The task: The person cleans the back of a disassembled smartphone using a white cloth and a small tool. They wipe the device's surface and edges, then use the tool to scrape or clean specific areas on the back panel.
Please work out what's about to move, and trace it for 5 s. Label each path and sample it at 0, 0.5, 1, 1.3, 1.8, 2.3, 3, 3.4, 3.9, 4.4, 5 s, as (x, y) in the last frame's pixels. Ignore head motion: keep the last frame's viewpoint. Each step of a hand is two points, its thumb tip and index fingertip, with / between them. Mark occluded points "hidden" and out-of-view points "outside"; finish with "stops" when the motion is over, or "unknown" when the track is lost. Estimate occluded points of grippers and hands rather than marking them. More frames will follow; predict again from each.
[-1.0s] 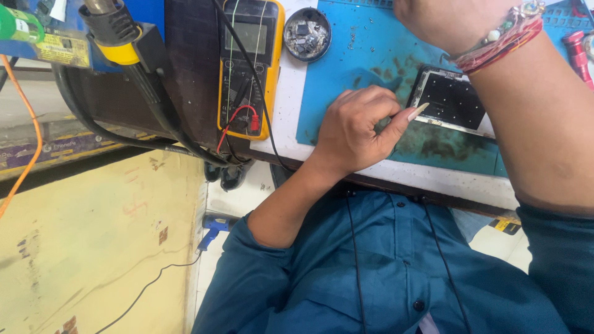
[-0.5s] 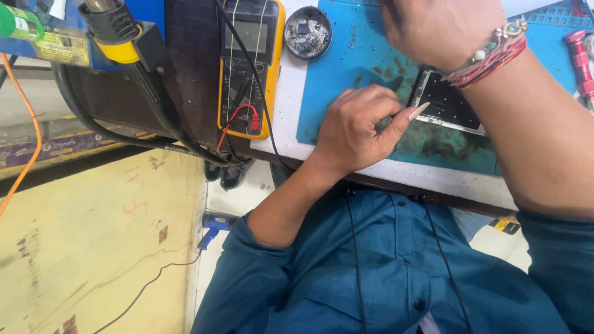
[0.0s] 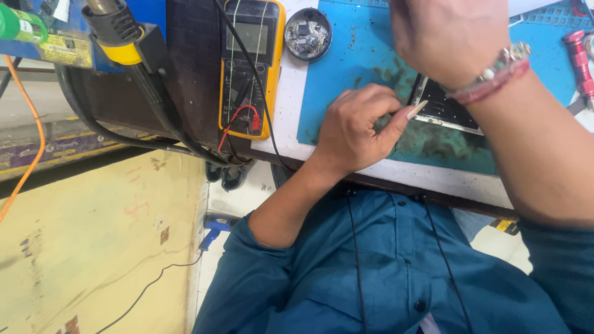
disassembled smartphone: (449, 108) (449, 108) (449, 108) (444, 96) (482, 99) (505, 99) (503, 109) (493, 107) (491, 108) (489, 100) (487, 99)
small pink-handled scraper tool: hidden (417, 112) (452, 107) (472, 104) (506, 98) (501, 149) (458, 134) (455, 134) (455, 134) (475, 128) (465, 126)
left hand: (410, 111)/(394, 111) (393, 105)/(391, 97) (429, 130)/(411, 82) (425, 129)/(417, 79) (430, 131)/(425, 65) (444, 156)/(425, 85) (422, 159)/(454, 99) (422, 154)/(451, 97) (423, 151)/(451, 98) (424, 155)/(446, 93) (424, 153)/(446, 96)

